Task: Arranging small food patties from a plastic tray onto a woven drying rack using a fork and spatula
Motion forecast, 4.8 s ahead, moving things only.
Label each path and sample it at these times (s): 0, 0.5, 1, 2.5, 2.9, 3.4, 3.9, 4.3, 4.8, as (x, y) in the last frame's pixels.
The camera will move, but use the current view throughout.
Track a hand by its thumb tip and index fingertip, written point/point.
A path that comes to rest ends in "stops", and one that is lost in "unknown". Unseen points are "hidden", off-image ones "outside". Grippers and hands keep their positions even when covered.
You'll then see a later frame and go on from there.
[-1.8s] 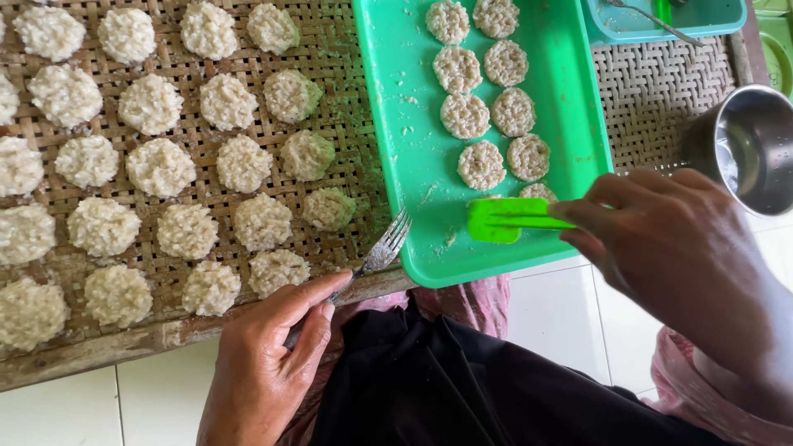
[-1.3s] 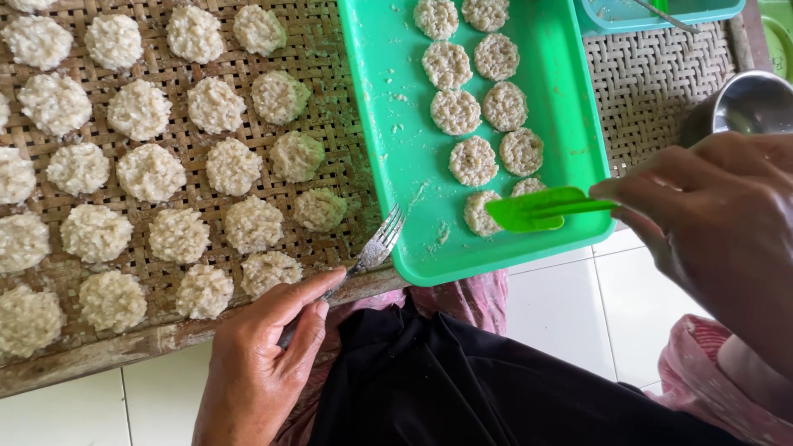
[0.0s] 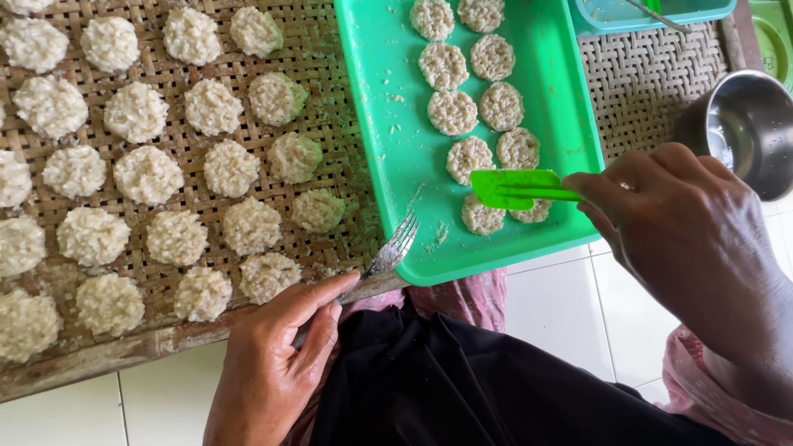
metal fork: (375, 265) (412, 260) (436, 243) (258, 262) (199, 317) (269, 323) (274, 322) (233, 316) (242, 313)
green plastic spatula: (530, 190) (553, 184) (585, 203) (553, 194) (359, 245) (319, 240) (321, 238) (322, 240) (319, 226)
round rice patty: (483, 214) (483, 214) (483, 214) (474, 212) (316, 290) (284, 285) (283, 283) (276, 285) (276, 285)
left hand: (336, 317)/(350, 280) (368, 310)/(383, 273) (400, 291)/(415, 250) (223, 339)/(226, 286) (175, 395)/(167, 340) (238, 382)/(248, 342) (241, 379)/(251, 337) (206, 379)/(204, 333) (219, 365)/(225, 322)
right hand: (598, 200)/(588, 184) (625, 184)/(617, 172) (646, 214)/(636, 193) (602, 207)/(590, 175) (399, 225)/(382, 211) (365, 208)/(348, 207) (370, 204)/(359, 199) (369, 195)/(358, 206) (379, 172)/(375, 182)

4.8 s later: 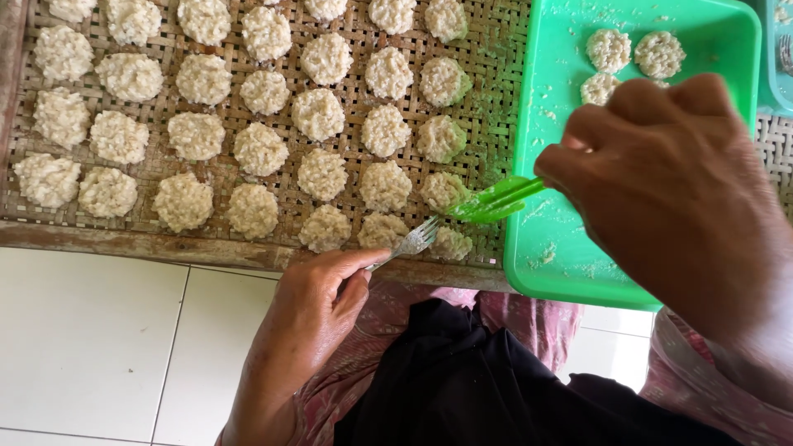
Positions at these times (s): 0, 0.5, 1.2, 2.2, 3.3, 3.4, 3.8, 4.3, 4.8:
metal fork: (399, 250) (386, 249) (391, 258) (381, 264) (414, 262) (407, 258) (380, 269) stops
green plastic spatula: (502, 198) (490, 219) (489, 226) (494, 214) (528, 244) (513, 237) (494, 217) (471, 230) (497, 220)
left hand: (366, 286)/(384, 253) (353, 287)/(368, 251) (353, 299)/(370, 265) (343, 311)/(355, 271) (376, 297)/(395, 266) (370, 301)/(386, 264) (342, 311)/(358, 279) (339, 317)/(357, 282) (345, 314)/(360, 278)
right hand: (584, 168)/(577, 175) (567, 210)/(553, 208) (563, 212)/(560, 214) (573, 206)/(541, 196) (611, 280)/(583, 247) (592, 284)/(554, 233) (587, 246)/(526, 207) (570, 258)/(504, 224) (577, 252)/(550, 222)

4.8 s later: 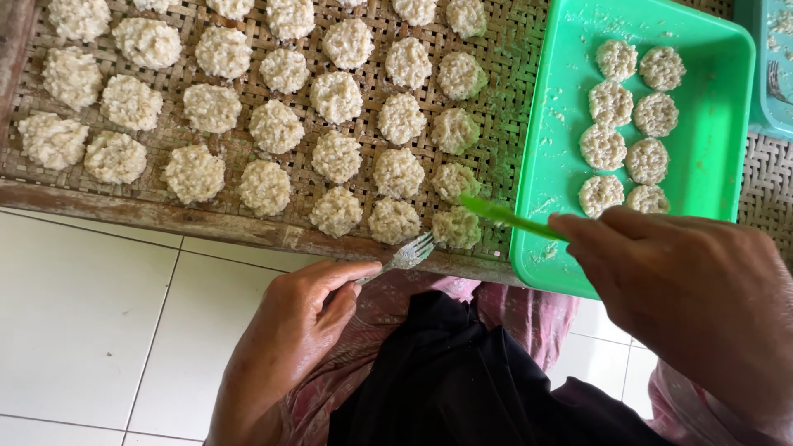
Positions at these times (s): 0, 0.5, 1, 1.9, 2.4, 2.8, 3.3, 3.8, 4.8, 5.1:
metal fork: (395, 261) (397, 260) (396, 252) (412, 228) (548, 196) (609, 204) (648, 208) (594, 213) (581, 225) (586, 229)
green plastic spatula: (512, 219) (495, 237) (501, 226) (543, 229) outside (738, 250) (768, 247) outside (741, 269) (710, 249)
green plastic tray: (636, 149) (636, 149) (636, 149) (636, 149) (636, 149) (663, 184) (691, 176) (722, 161) stops
left hand: (355, 303)/(373, 269) (356, 300)/(376, 268) (357, 290)/(374, 261) (374, 267)/(386, 231) (519, 241)/(512, 228) (581, 248)/(573, 230) (616, 246)/(602, 232) (557, 242)/(556, 233) (543, 250)/(546, 236) (546, 253)/(549, 239)
right hand: (589, 253)/(564, 224) (568, 280)/(543, 232) (577, 269)/(549, 224) (636, 272)/(610, 241) outside (725, 303)/(744, 287) (742, 301)/(770, 289) outside outside/(789, 302) (745, 300)/(747, 274)

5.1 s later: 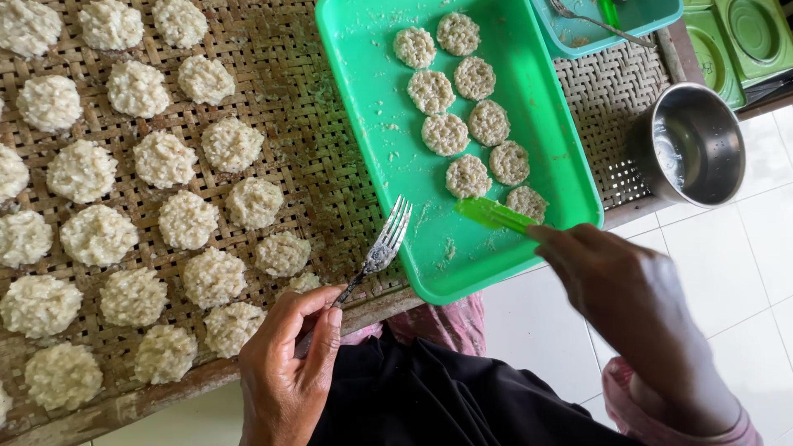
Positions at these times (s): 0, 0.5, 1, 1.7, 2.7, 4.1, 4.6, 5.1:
metal fork: (370, 265) (369, 265) (377, 264) (381, 270) (372, 274) stops
green plastic spatula: (503, 217) (496, 271) (541, 226) (535, 193) (499, 186) (527, 166) (521, 186) (523, 185)
left hand: (336, 316)/(337, 295) (335, 316)/(337, 296) (342, 317)/(346, 286) (347, 322)/(350, 292) (339, 328)/(341, 300) stops
right hand: (550, 255)/(540, 229) (555, 310)/(536, 289) (603, 266)/(588, 234) (584, 230)/(575, 205) (555, 220)/(528, 201) (572, 203)/(557, 181) (577, 225)/(557, 205) (579, 217)/(562, 202)

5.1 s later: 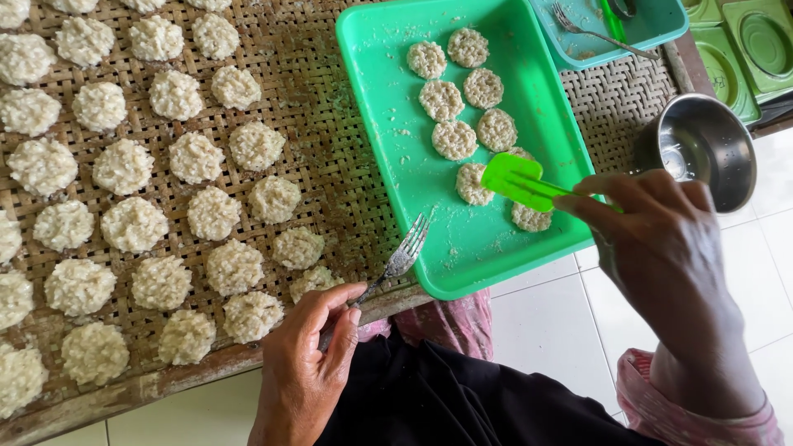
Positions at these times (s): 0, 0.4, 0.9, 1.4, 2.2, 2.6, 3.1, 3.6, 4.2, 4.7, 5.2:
metal fork: (390, 270) (392, 271) (398, 271) (393, 268) (405, 262) (433, 246) (435, 219) (431, 209) (235, 164) outside outside
green plastic spatula: (529, 186) (531, 174) (537, 183) (541, 198) (564, 212) (568, 167) (546, 164) (512, 173) (479, 50) outside outside
round rice patty: (475, 183) (475, 183) (475, 183) (475, 183) (475, 183) (475, 183) (475, 183) (469, 182) (392, 54) outside outside
left hand: (356, 321)/(360, 292) (357, 320)/(361, 291) (363, 321)/(367, 291) (358, 318)/(361, 288) (371, 310)/(375, 278) (397, 278)/(411, 252) (408, 250)/(419, 223) (405, 245)/(416, 215) (202, 223)/(196, 183) (138, 38)/(163, 16) (177, 6)/(205, 5)
right hand: (582, 216)/(566, 201) (581, 212)/(567, 194) (585, 217)/(572, 202) (602, 228)/(583, 211) (620, 235)/(607, 213) (626, 169)/(610, 150) (583, 165)/(580, 146) (554, 160)/(537, 146) (546, 54)/(523, 33) outside outside

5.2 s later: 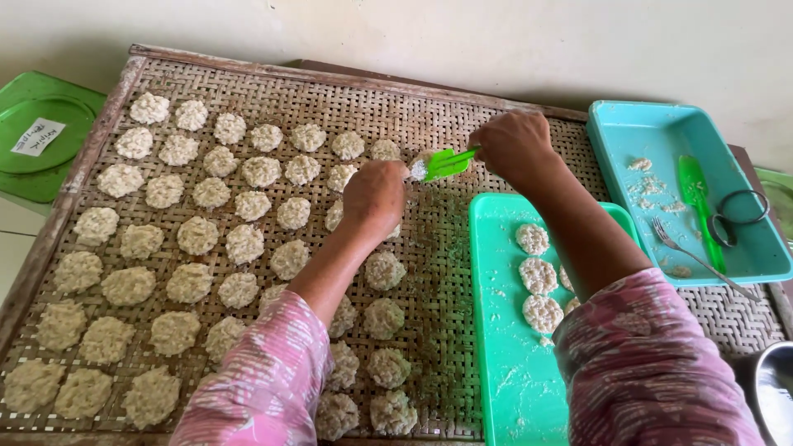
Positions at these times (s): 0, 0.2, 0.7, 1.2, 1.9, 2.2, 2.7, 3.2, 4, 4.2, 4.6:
metal fork: (414, 171) (413, 158) (416, 154) (414, 154) (407, 154) (405, 156) (399, 168) (399, 166) (389, 163) (388, 160) (395, 170)
green plastic spatula: (450, 162) (450, 159) (454, 146) (460, 122) (465, 141) (460, 149) (461, 143) (458, 153) (458, 152) (439, 157) (456, 166)
left hand: (389, 181)/(401, 182) (393, 166)/(404, 173) (389, 163)/(399, 166) (390, 163)/(401, 162) (389, 168)/(399, 166) (389, 172)/(398, 171) (380, 181)/(389, 180) (379, 180)/(390, 179) (373, 179)/(383, 175) (372, 176)/(382, 172) (382, 186)/(391, 184)
right hand: (482, 153)/(484, 144) (486, 146)/(490, 140) (490, 123)/(485, 122) (511, 106)/(500, 107) (509, 143)/(493, 137) (501, 148)/(487, 143) (503, 139)/(492, 135) (496, 149)/(485, 147) (500, 153)/(487, 150) (474, 158)/(467, 157) (495, 168)/(487, 163)

